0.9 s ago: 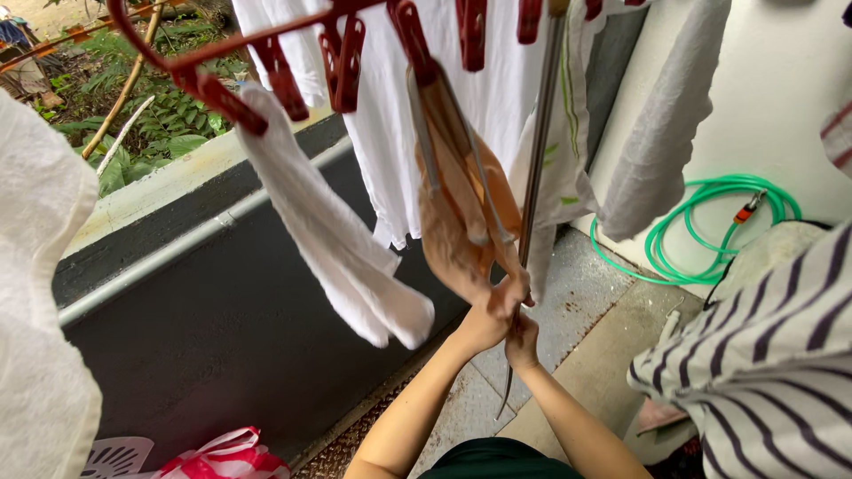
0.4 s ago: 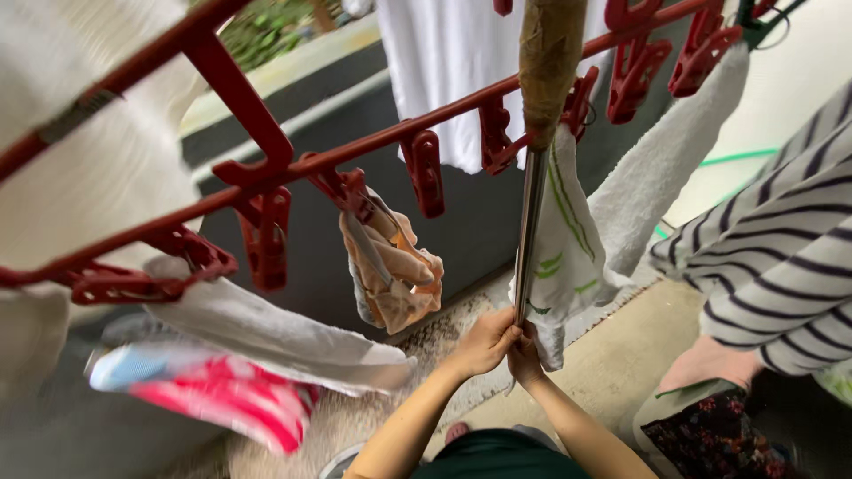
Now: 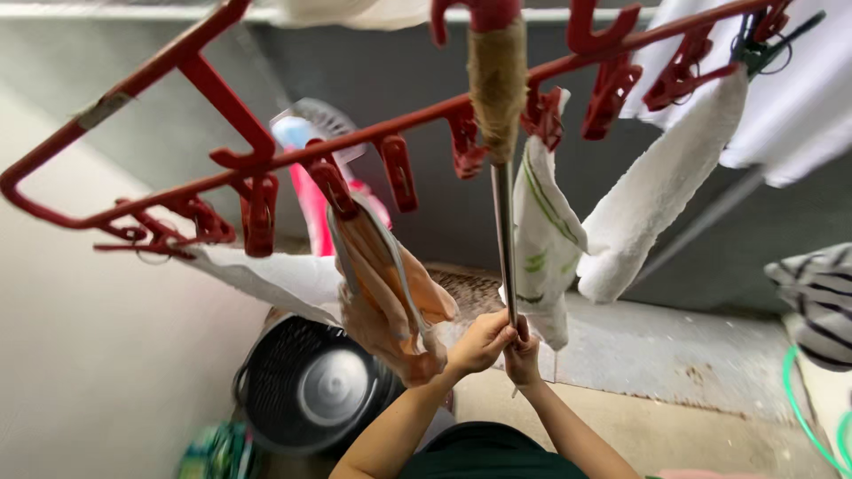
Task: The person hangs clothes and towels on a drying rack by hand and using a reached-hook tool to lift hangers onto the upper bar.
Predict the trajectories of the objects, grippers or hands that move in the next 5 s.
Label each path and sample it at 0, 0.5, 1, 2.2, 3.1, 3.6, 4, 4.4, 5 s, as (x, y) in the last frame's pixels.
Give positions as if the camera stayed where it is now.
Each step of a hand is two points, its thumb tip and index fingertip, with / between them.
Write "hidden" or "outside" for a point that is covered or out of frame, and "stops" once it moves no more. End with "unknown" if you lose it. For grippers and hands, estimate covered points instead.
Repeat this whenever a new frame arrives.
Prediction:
metal reach pole with red hook: (503, 220) (279, 274) outside outside outside outside outside outside (422, 304)
red clip hanger with small laundry: (399, 186) (79, 329) hidden hidden hidden hidden hidden hidden hidden
left hand: (516, 329)/(521, 334) (356, 387)/(365, 384) outside unknown
right hand: (503, 332)/(500, 329) (368, 379)/(369, 385) (198, 475)/(190, 478) (79, 471)/(28, 447) outside (26, 446)/outside (19, 429)/outside (177, 423)/(183, 442) (403, 399)/(403, 395)

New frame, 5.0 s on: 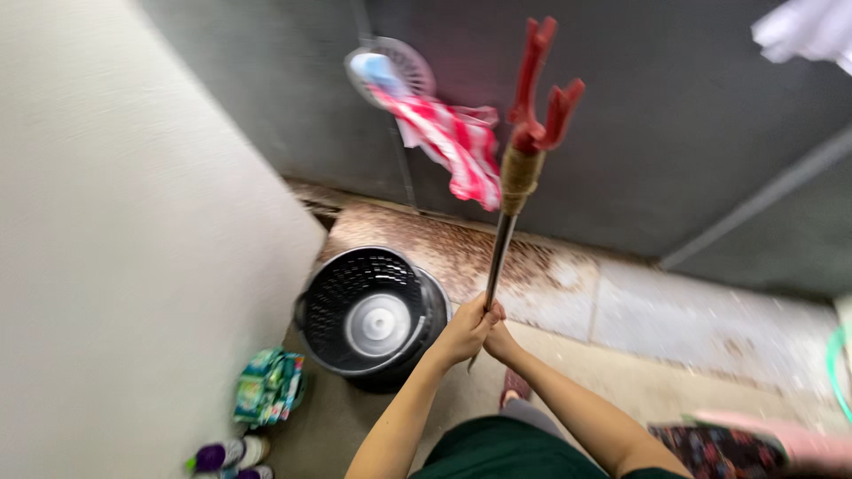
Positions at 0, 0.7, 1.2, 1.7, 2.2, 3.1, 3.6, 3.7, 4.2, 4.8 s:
metal reach pole with red hook: (503, 233) (809, 141) outside outside outside (799, 164) outside outside outside outside
white T-shirt on black hanger: (805, 29) (805, 29) (805, 29) (805, 29) outside outside outside outside hidden hidden
left hand: (501, 308)/(497, 312) (775, 202)/(776, 207) outside outside outside (782, 224)/(779, 221) outside outside outside outside
right hand: (467, 321)/(467, 318) (716, 249)/(697, 251) outside outside outside (686, 269)/(683, 257) (670, 293)/(659, 286) (699, 292)/(688, 285) (850, 296)/(833, 272) outside

